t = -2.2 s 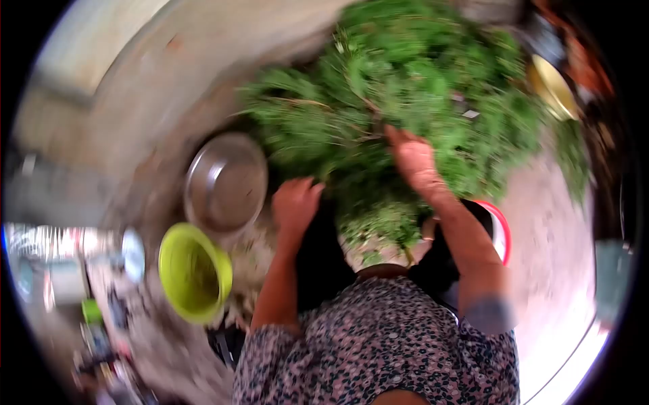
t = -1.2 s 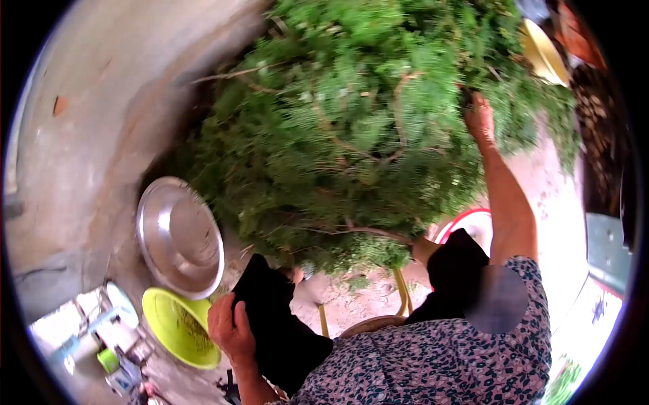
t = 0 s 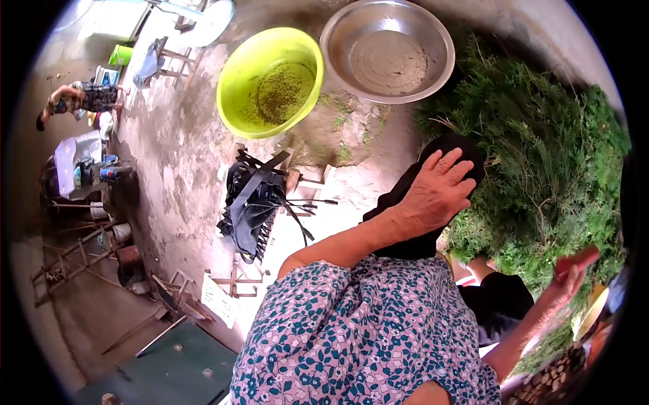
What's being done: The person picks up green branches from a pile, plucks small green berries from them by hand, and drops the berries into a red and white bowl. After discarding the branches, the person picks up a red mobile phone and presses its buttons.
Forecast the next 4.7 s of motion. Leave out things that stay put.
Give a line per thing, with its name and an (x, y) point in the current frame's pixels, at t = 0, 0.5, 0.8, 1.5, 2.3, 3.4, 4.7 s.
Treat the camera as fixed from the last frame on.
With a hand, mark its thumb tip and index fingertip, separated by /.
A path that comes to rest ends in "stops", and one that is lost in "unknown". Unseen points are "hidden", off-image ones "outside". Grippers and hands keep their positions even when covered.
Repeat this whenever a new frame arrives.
red mobile phone: (578, 260) (509, 233) (501, 237) (505, 241) (506, 223) (500, 212) (531, 219)
wooden stool with black webbing: (259, 206) (259, 206) (259, 206) (259, 209) (259, 214) (249, 245) (249, 245)
left hand: (463, 202)/(471, 181) (255, 170)/(251, 162) (213, 237)/(215, 238) (255, 253)/(265, 249) (257, 259)/(263, 257) (256, 304)/(264, 304) (214, 255)/(210, 255)
right hand: (576, 270)/(583, 259) (514, 246)/(527, 222) (509, 251)/(521, 224) (512, 254)/(525, 225) (513, 235)/(518, 211) (505, 225)/(513, 197) (534, 235)/(545, 203)

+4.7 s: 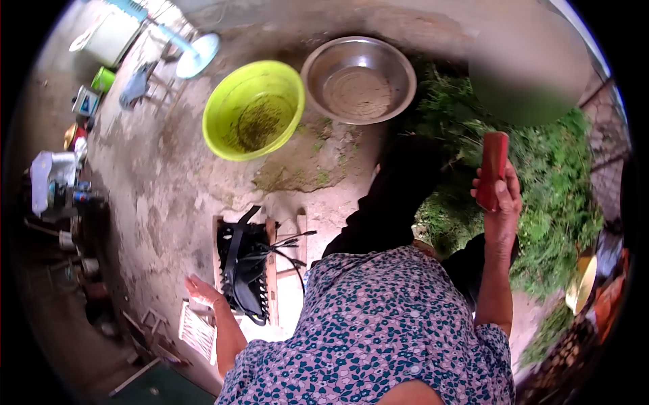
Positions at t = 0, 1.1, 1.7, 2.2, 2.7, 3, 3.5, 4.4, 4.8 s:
red mobile phone: (493, 170) (451, 221) (445, 208) (440, 202) (442, 198) (441, 199) (440, 191) (483, 168) (476, 179)
lime green plastic basin: (253, 110) (253, 110) (245, 112) (242, 120) (204, 164) stops
left hand: (193, 274)/(189, 276) (276, 159)/(281, 157) (258, 152)/(264, 150) (242, 151)/(245, 155) (215, 169)/(224, 168) (295, 143)/(299, 146) (340, 126)/(341, 131) (154, 197)/(152, 194) (200, 256)/(201, 254)
right hand: (499, 180)/(503, 159) (457, 229)/(462, 216) (451, 213)/(455, 205) (446, 206)/(449, 199) (448, 202)/(451, 196) (449, 200)/(451, 196) (447, 196)/(452, 190) (484, 183)/(498, 160) (479, 195)/(490, 173)

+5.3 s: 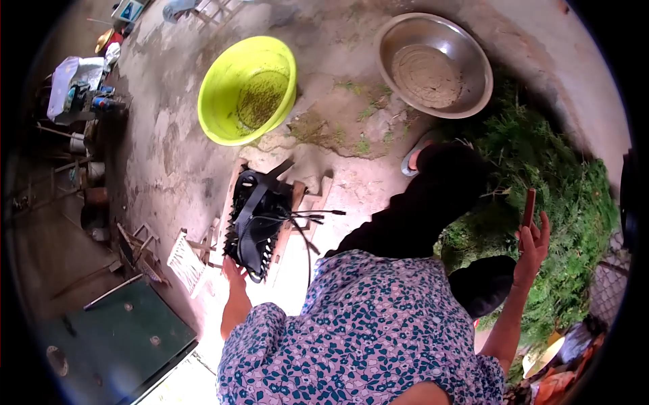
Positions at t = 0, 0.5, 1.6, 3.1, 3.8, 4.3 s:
red mobile phone: (528, 213) (521, 224) (538, 192) (476, 135) (480, 164) (489, 180)
folding stool with white webbing: (191, 260) (191, 260) (191, 260) (202, 264) (203, 270) (138, 230)
left hand: (226, 256)/(228, 254) (216, 257)/(221, 257) (212, 267)/(214, 270) (229, 279)/(220, 278) (201, 283)/(210, 280) (141, 247)/(145, 248)
right hand: (528, 228)/(542, 214) (519, 239)/(532, 223) (538, 205)/(550, 191) (481, 149)/(491, 129) (485, 178)/(499, 158) (491, 193)/(504, 180)

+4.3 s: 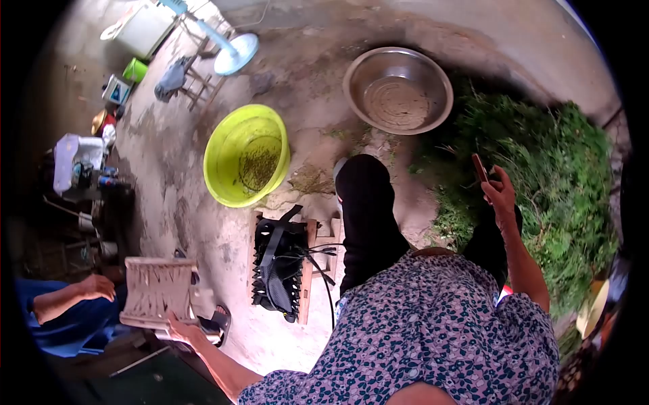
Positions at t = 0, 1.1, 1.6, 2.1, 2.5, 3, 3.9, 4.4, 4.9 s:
red mobile phone: (481, 172) (531, 219) (526, 222) (529, 198) (473, 123) (401, 156) (408, 191) (396, 174) (296, 138)
folding stool with white webbing: (164, 295) (328, 120) (328, 130) (319, 146) (324, 142) stops
left hand: (169, 309)/(173, 311) (317, 133)/(308, 131) (321, 142)/(317, 145) (312, 163)/(314, 172) (402, 165)/(404, 159) (398, 177)/(397, 160) (403, 192)/(399, 172) (381, 167)/(391, 178) (294, 126)/(294, 133)
right hand: (486, 183)/(495, 167) (529, 232)/(541, 224) (523, 236)/(535, 229) (525, 216)/(537, 209) (464, 163)/(489, 133) (399, 193)/(416, 148) (429, 177)/(420, 180) (404, 197)/(410, 179) (407, 209)/(409, 195)

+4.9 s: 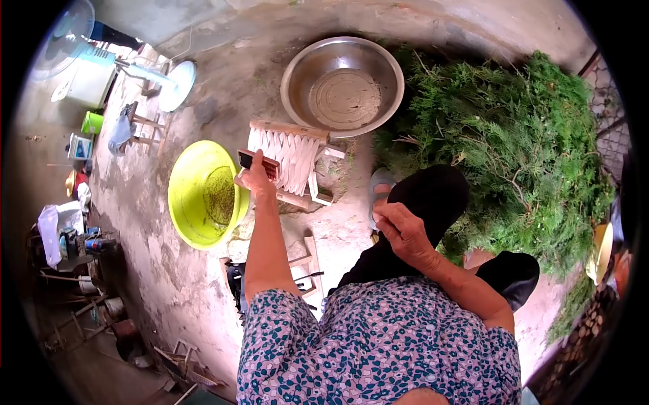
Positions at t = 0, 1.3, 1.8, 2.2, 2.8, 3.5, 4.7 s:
red mobile phone: (259, 165) (293, 171) stops
green cypress branch: (502, 170) (502, 170) (502, 170) (502, 170) (502, 170) (504, 173) (502, 198)
left hand: (255, 152)/(257, 158) (466, 235)/(473, 220) (413, 237)/(415, 231) (421, 230)/(424, 221) (430, 232)/(435, 223) (445, 224)/(449, 213) (471, 229)/(465, 224)
right hand: (381, 224)/(379, 210) (436, 258)/(438, 251) (432, 260)/(435, 255) (428, 261)/(431, 255) (425, 265)/(428, 258) (514, 208)/(521, 202) (516, 223)/(511, 222)

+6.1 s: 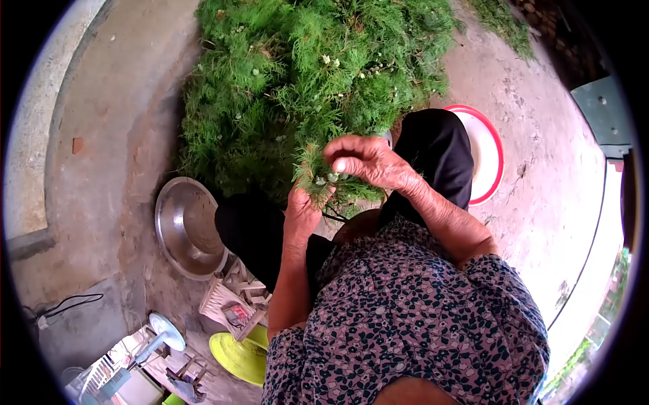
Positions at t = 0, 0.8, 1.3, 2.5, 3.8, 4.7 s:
green cypress branch: (327, 177) (327, 181) (325, 181) (317, 182) (317, 183) (294, 177)
left hand: (333, 186)/(315, 155) (325, 187)/(311, 160) (318, 190)/(320, 169) (316, 185)/(316, 177) (313, 188)/(316, 189) (282, 181)/(285, 177)
right hand: (336, 167)/(327, 157) (335, 184)/(322, 174) (334, 172)/(321, 177) (332, 180)/(321, 169) (327, 180)/(315, 174) (318, 185)/(316, 187)

